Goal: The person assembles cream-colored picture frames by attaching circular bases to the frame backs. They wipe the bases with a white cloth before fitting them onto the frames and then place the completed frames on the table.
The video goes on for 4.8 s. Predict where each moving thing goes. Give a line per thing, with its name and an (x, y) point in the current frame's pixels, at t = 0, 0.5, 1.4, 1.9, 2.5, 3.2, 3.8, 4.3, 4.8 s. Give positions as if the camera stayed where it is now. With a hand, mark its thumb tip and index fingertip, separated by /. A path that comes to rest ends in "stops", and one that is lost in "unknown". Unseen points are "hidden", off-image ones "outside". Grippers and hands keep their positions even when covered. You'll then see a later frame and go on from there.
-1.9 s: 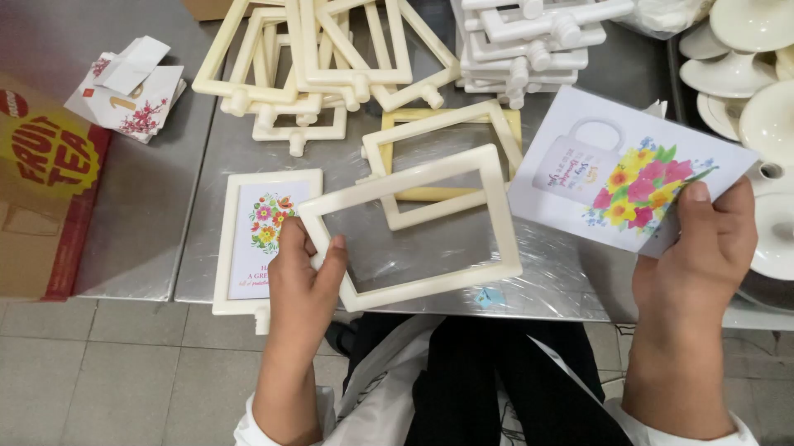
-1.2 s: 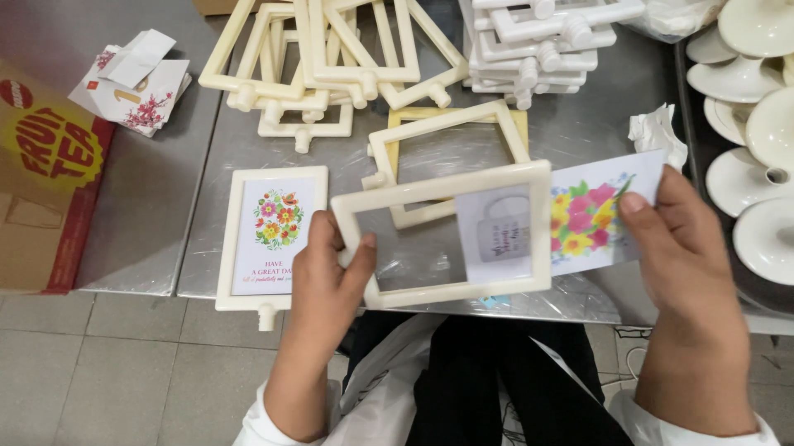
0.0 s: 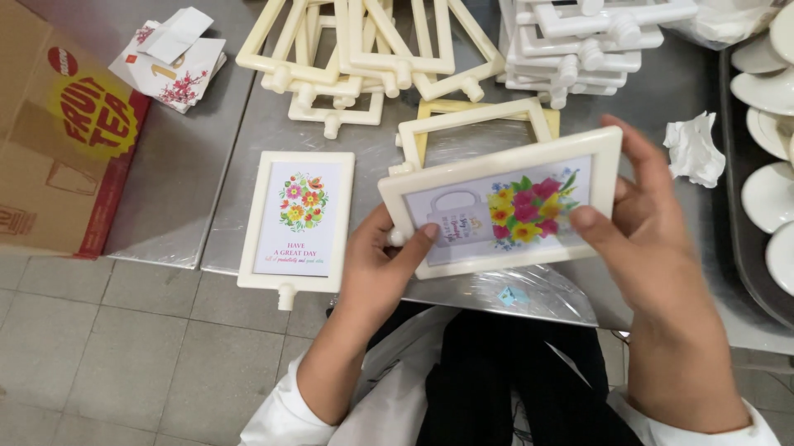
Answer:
cream picture frame for the mug bouquet card: (500, 204) (374, 130) (334, 192) (302, 224) (269, 213) (161, 206) (138, 204) stops
card with a mug bouquet picture: (500, 211) (373, 133) (330, 195) (300, 225) (265, 214) (157, 207) (141, 205) stops
cream frame with 'Have a great day' card: (296, 221) (296, 221) (296, 221) (296, 221) (238, 233) (153, 221) stops
empty cream frame: (476, 142) (476, 142) (476, 142) (476, 142) (476, 142) (476, 142) (480, 166) (483, 195) (468, 170)
empty yellow frame: (488, 136) (488, 136) (488, 136) (488, 136) (488, 136) (488, 136) (488, 136) (475, 183) (457, 164)
left hand: (431, 229)/(429, 210) (323, 205)/(322, 193) (270, 315)/(309, 306) (281, 308)/(296, 297) (253, 293)/(236, 290) (145, 280)/(127, 271) (379, 269)/(352, 217) (439, 275)/(420, 189) (417, 187)/(399, 104)
right hand: (577, 210)/(611, 124) (542, 276)/(532, 267) (378, 123)/(369, 116) (319, 156)/(322, 149) (308, 159)/(308, 150) (198, 136)/(195, 135) (525, 146)/(533, 136) (534, 198)/(567, 143) (521, 132)/(511, 89)

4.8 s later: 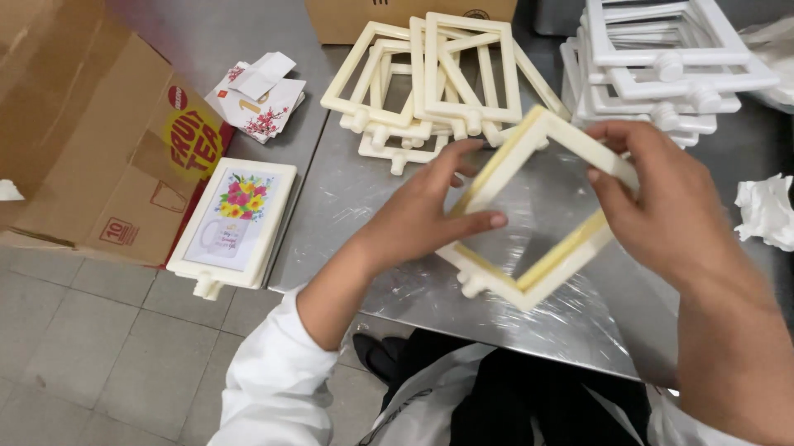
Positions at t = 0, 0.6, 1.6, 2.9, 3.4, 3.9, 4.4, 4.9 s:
empty cream frame: (540, 208) (422, 38) (411, 52) (368, 57) stops
empty yellow frame: (533, 202) (420, 50) (427, 54) (404, 64) stops
left hand: (503, 222)/(482, 144) (384, 35)/(369, 36) (378, 58)/(378, 35) (312, 4)/(368, 14) (305, 82)/(313, 74) (364, 155)/(379, 106) (640, 272)/(630, 277) (629, 278)/(652, 255)
right hand: (600, 176)/(591, 137) (466, 45)/(475, 2) (460, 129)/(458, 96) (566, 214)/(537, 198) (785, 253)/(779, 210) outside outside outside

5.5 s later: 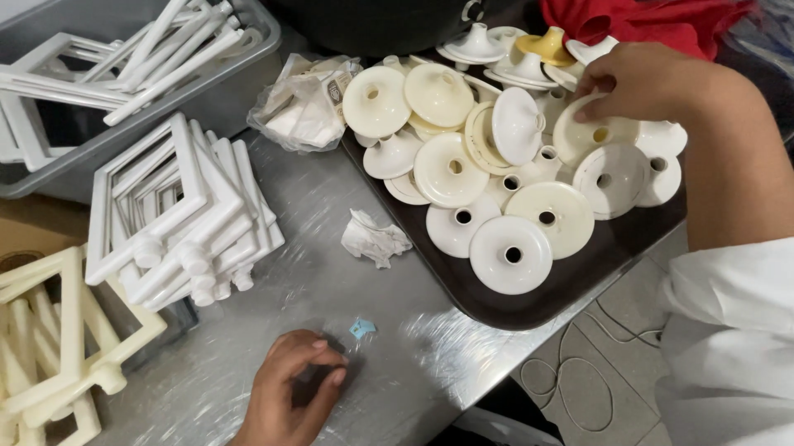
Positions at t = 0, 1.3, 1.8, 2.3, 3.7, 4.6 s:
cream round base: (450, 170) (346, 272) (254, 363) outside (240, 439) outside
cream round base: (595, 131) (506, 100) (306, 429) outside hidden (279, 396)
crumpled white cloth: (375, 238) (375, 238) (375, 238) (375, 238) outside outside
left hand: (336, 371)/(324, 343) (320, 274)/(333, 260) (201, 351)/(221, 353) outside outside/(201, 402) outside/(163, 431)
right hand: (581, 118)/(587, 107) (518, 101)/(508, 88) (339, 401)/(311, 403) outside/(194, 443) (223, 442)/(206, 439) outside

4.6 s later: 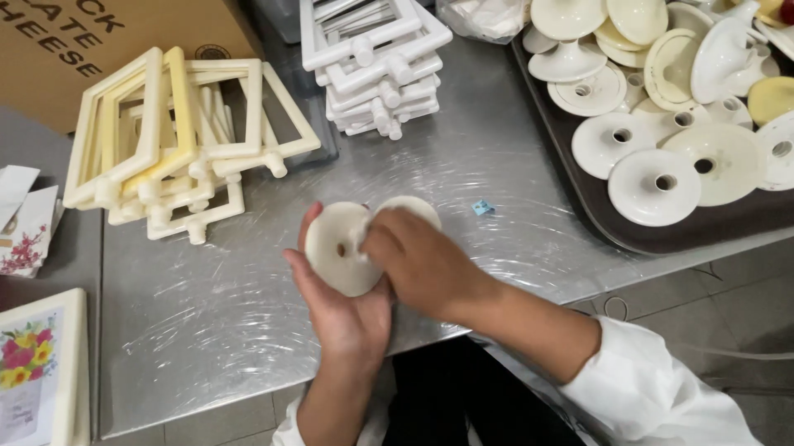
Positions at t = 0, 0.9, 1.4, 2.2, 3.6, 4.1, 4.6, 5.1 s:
cream round base: (344, 249) (375, 244) (363, 243) (367, 253) (351, 262) (323, 278) (347, 289) (360, 252)
crumpled white cloth: (361, 238) (370, 219) (441, 198) (356, 258) (379, 280) (406, 259) (390, 273) (443, 214)
left hand: (284, 262)/(313, 212) (321, 239)/(351, 199) (333, 233)/(350, 193) (350, 233)/(371, 201) (296, 253)/(325, 225) (255, 279)/(300, 227) (319, 298)/(329, 234) (323, 250)/(324, 211)
right hand: (363, 234)/(361, 248) (382, 227)/(381, 234) (446, 197)/(453, 193) (362, 273)/(355, 267) (383, 289)/(382, 281) (421, 267)/(409, 262) (384, 279)/(406, 255) (453, 207)/(472, 187)

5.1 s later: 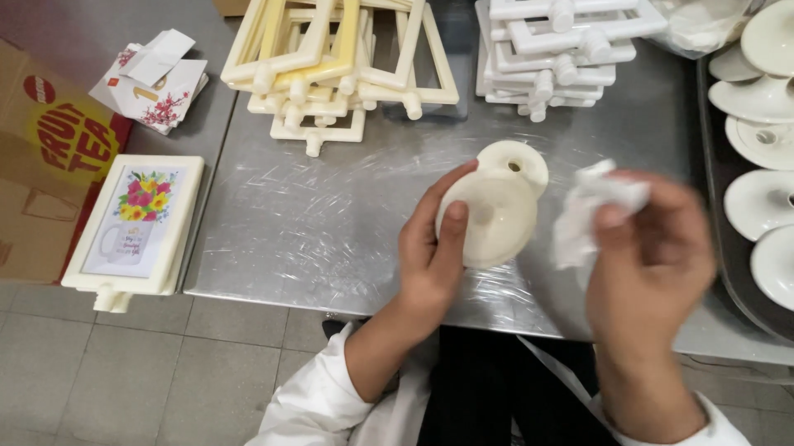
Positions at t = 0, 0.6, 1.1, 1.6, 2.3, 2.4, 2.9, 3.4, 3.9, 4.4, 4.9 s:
cream picture frame for the mug bouquet card: (133, 222) (133, 222) (133, 222) (133, 222) (185, 211) (192, 212) (201, 203) stops
card with a mug bouquet picture: (133, 222) (133, 222) (133, 222) (133, 222) (184, 211) (191, 213) (200, 203) stops
cream frame with 'Have a great day' card: (141, 232) (141, 232) (141, 232) (141, 232) (187, 267) (195, 269) (204, 265) stops
cream round base: (486, 218) (447, 219) (457, 273) (382, 251) (305, 251) (296, 243) (288, 232) stops
cream round base: (512, 167) (512, 167) (512, 167) (512, 167) (512, 167) (512, 167) (512, 167) (508, 174) (518, 216) (571, 171) (653, 168)
crumpled white cloth: (593, 211) (474, 242) (573, 224) (573, 224) (573, 224) (573, 224) (573, 224) (576, 215) (530, 181) (698, 161) (742, 137)
left hand: (455, 202)/(466, 166) (400, 211)/(425, 178) (431, 282)/(437, 250) (78, 337)/(46, 350) (185, 295)/(175, 300) (196, 299)/(188, 302) (159, 335)/(162, 319) (508, 231)/(495, 156) (528, 220)/(534, 155) (551, 192)/(575, 178) (653, 190)/(659, 150)
right hand: (604, 207)/(629, 194) (479, 263)/(459, 263) (464, 267)/(464, 249) (419, 270)/(369, 260) (331, 282)/(305, 227) (324, 273)/(292, 217) (422, 214)/(417, 156) (565, 228)/(571, 199) (535, 203)/(521, 164) (674, 162)/(701, 129) (735, 134)/(705, 88)

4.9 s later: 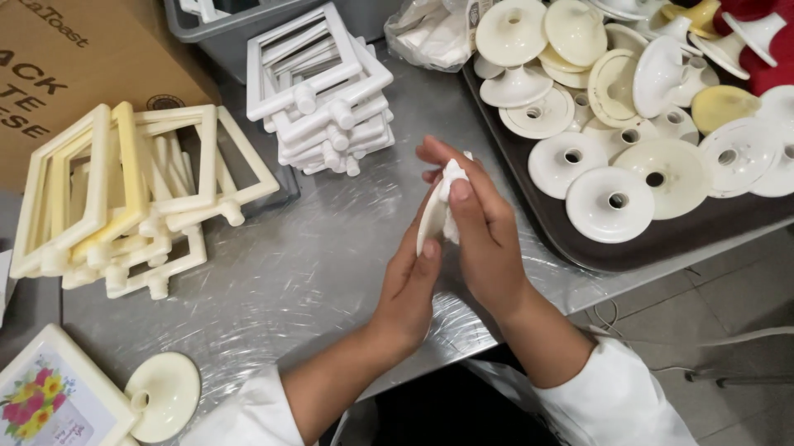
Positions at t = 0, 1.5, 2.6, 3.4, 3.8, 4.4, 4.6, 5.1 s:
cream round base: (433, 217) (315, 269) (313, 311) (400, 293) (400, 308) (382, 295) (364, 304) (372, 288)
crumpled white cloth: (453, 192) (340, 298) (323, 342) (382, 318) (415, 305) (338, 285) (378, 255) (333, 324)
left hand: (433, 243)/(439, 192) (271, 264)/(307, 225) (268, 315)/(294, 261) (411, 362)/(399, 265) (369, 311)/(386, 276) (339, 272)/(383, 251) (337, 310)/(342, 252) (325, 277)/(377, 243)
right hand: (457, 184)/(431, 144) (369, 297)/(363, 287) (354, 366)/(329, 355) (403, 297)/(409, 268) (394, 330)/(391, 268) (361, 394)/(338, 302) (389, 328)/(379, 268) (369, 361)/(339, 334)

